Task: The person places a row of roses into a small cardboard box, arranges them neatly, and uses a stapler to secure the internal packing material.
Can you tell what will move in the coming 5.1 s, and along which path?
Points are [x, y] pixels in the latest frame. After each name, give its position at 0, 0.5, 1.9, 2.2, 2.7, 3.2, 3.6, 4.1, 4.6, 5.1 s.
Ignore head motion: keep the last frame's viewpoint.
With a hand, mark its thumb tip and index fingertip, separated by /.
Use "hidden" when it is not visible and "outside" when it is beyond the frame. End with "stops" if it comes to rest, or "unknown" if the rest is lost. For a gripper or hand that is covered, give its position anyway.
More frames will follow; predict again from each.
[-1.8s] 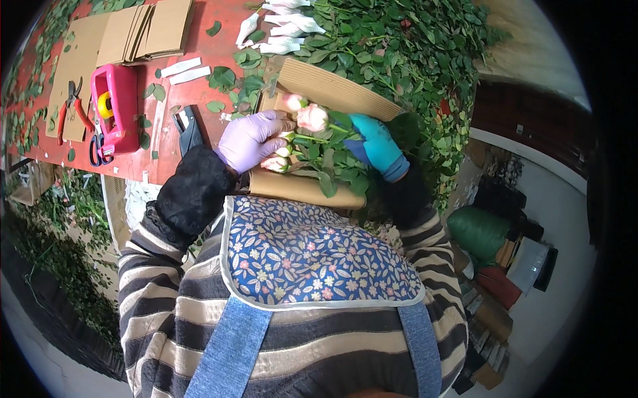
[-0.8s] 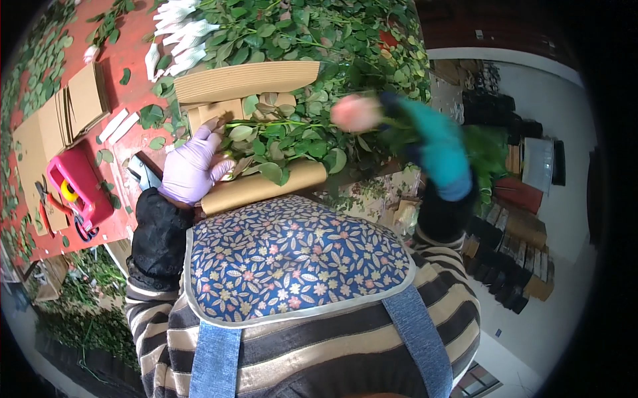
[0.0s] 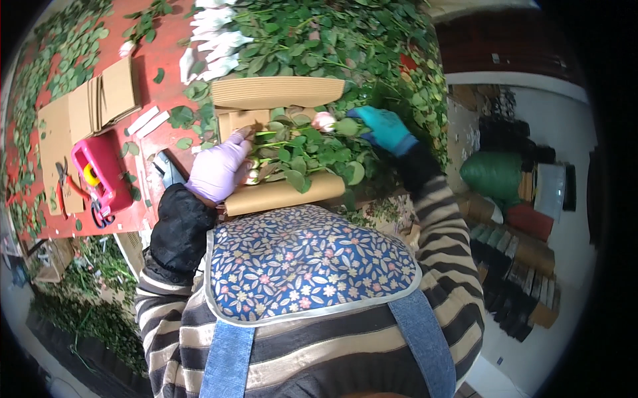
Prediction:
open pale pink rose: [327, 122] [239, 121] [241, 121] [241, 121] [241, 121] [263, 115] [278, 117] [327, 108] [486, 268] hidden
left hand: [245, 164]/[250, 147] [246, 165]/[248, 152] [240, 164]/[243, 131] [247, 164]/[256, 129] [210, 182]/[218, 158] [252, 164]/[266, 135] [251, 166]/[263, 135] [246, 159]/[255, 132] [239, 167]/[249, 140] [242, 169]/[250, 137]
right hand: [364, 132]/[356, 112] [296, 136]/[268, 112] [356, 117]/[352, 111] [375, 95]/[364, 81] [282, 136]/[275, 118] [299, 127]/[288, 106] [301, 123]/[296, 109] [362, 99]/[347, 88] [485, 252]/[487, 250] [336, 52]/[321, 42]

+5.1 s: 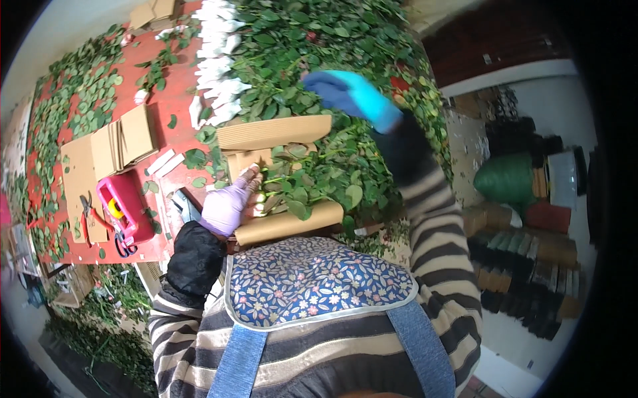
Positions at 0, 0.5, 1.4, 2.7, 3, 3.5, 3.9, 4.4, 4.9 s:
pink rosebud with leafy stem: hidden [282, 51] [261, 154] [253, 153] [248, 156] [251, 155] stops
white mesh bud sleeve: hidden [262, 39] [248, 153] [211, 184] stops
left hand: [255, 204]/[260, 175] [254, 207]/[268, 174] [238, 154]/[240, 156] [209, 186]/[218, 173] [219, 203]/[230, 182] [257, 198]/[271, 180] [259, 197]/[267, 171] [234, 195]/[236, 181] [229, 187]/[230, 171]
right hand: [327, 88]/[313, 81] [312, 61]/[306, 56] [302, 149]/[295, 143] [287, 162]/[270, 144] [286, 163]/[277, 150] [280, 171]/[280, 162] [282, 158]/[277, 148] [277, 157]/[272, 146] [277, 157]/[269, 143]

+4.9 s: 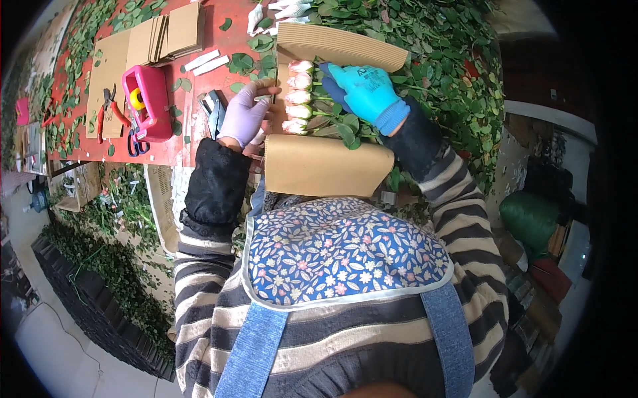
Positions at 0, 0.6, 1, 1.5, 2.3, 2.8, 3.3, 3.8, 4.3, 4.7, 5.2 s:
pink rosebud with leafy stem: [305, 67] [305, 67] [305, 67] [305, 67] [314, 71] [311, 71] [322, 69] [337, 68] [359, 66] stops
corrugated cardboard wrapping sheet: [327, 166] [327, 166] [327, 166] [327, 166] [327, 166] [327, 166] [327, 166] [347, 145] [362, 130] [381, 170] [369, 180]
left hand: [268, 102]/[274, 86] [284, 117]/[271, 109] [302, 122]/[313, 111] [295, 122]/[311, 115] [304, 125]/[311, 108] [302, 124]/[314, 95] [255, 100]/[279, 97] [279, 58]/[286, 40] [320, 89]/[332, 76] [323, 98]/[324, 73] [306, 113]/[332, 84]
right hand: [331, 84]/[327, 68] [335, 120]/[336, 117] [338, 131]/[337, 129] [334, 136]/[336, 134] [333, 102]/[337, 96] [334, 89]/[332, 77] [306, 68]/[310, 67] [372, 179]/[373, 150] [404, 181]/[408, 151] [428, 199]/[431, 158] [415, 203]/[403, 156]

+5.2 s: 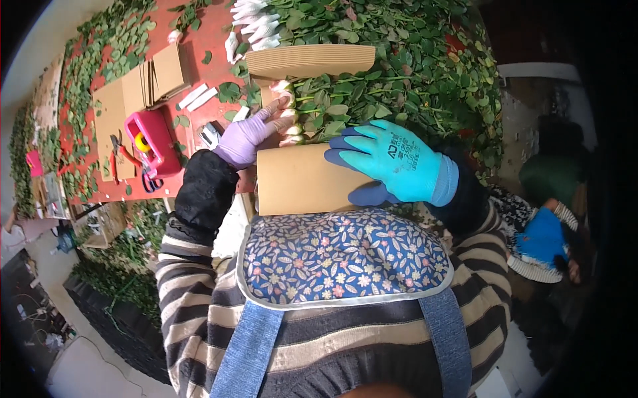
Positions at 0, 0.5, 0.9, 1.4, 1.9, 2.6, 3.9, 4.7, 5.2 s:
corrugated cardboard wrapping sheet: [317, 178] [333, 207] [339, 222] [336, 140] [336, 138] [347, 139] stops
small cardboard rectangle: [169, 68] [169, 68] [169, 68] [169, 68] [169, 68] [175, 72] [312, 140] [299, 153] [308, 145]
left hand: [276, 134]/[292, 107] [264, 208]/[290, 177] [273, 239]/[300, 183] [283, 121]/[284, 124] [271, 127]/[259, 124] [218, 83]/[186, 78] [317, 127]/[321, 126] [312, 147]/[297, 146] [319, 148]/[308, 146]
right hand: [361, 191]/[340, 155] [367, 173]/[353, 149] [338, 169]/[328, 158] [393, 189]/[388, 159] [332, 147]/[326, 113] [330, 150]/[322, 120] [354, 127]/[339, 118] [330, 162]/[317, 127] [336, 160]/[325, 126]

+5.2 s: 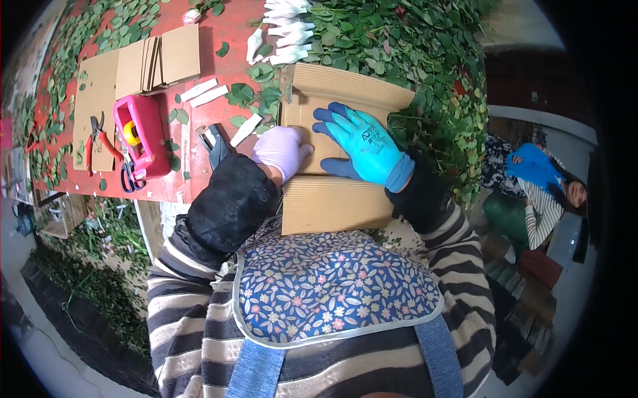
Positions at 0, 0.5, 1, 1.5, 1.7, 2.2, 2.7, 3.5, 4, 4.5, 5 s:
small cardboard rectangle: [314, 139] [322, 139] [340, 166] stops
bunch of mesh-sleeved roses: hidden hidden hidden hidden hidden hidden outside [409, 7] hidden outside hidden
left hand: [310, 149]/[298, 146] [314, 151]/[297, 145] [306, 152]/[318, 114] [308, 139]/[306, 111] [302, 150]/[313, 124] [293, 177]/[313, 149] [299, 177]/[317, 149] [292, 178]/[315, 151] [298, 177]/[318, 153] [298, 175]/[314, 151] [294, 173]/[316, 150]
right hand: [328, 162]/[320, 126] [334, 163]/[328, 129] [336, 173]/[332, 150] [367, 163]/[362, 140] [373, 28]/[366, 10] outside outside [406, 9]/outside unknown

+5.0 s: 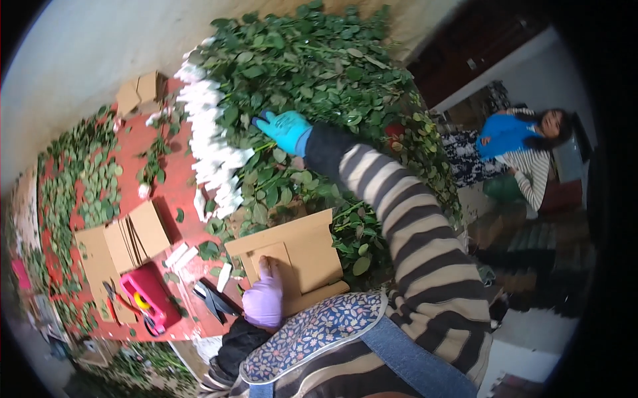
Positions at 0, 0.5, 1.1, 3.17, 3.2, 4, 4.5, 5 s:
bunch of mesh-sleeved roses: [277, 142] [502, 108] [293, 72] hidden hidden hidden hidden hidden
rose in white mesh sleeve: [218, 138] [218, 138] [218, 138] [218, 138] [218, 138] [220, 137] [267, 203] [225, 136]
left hand: [261, 283]/[268, 261] [263, 279]/[271, 257] [257, 282]/[263, 260] [267, 301]/[272, 278] [266, 301]/[271, 278] [261, 292]/[265, 267] [264, 289]/[269, 266] [264, 288]/[267, 266]
right hand: [279, 130]/[258, 118] [517, 102]/[517, 86] [293, 81]/[291, 67] [260, 50]/[260, 39] [250, 47]/[250, 40] [249, 122]/[248, 117] [288, 180]/[279, 174] [250, 132]/[246, 118]

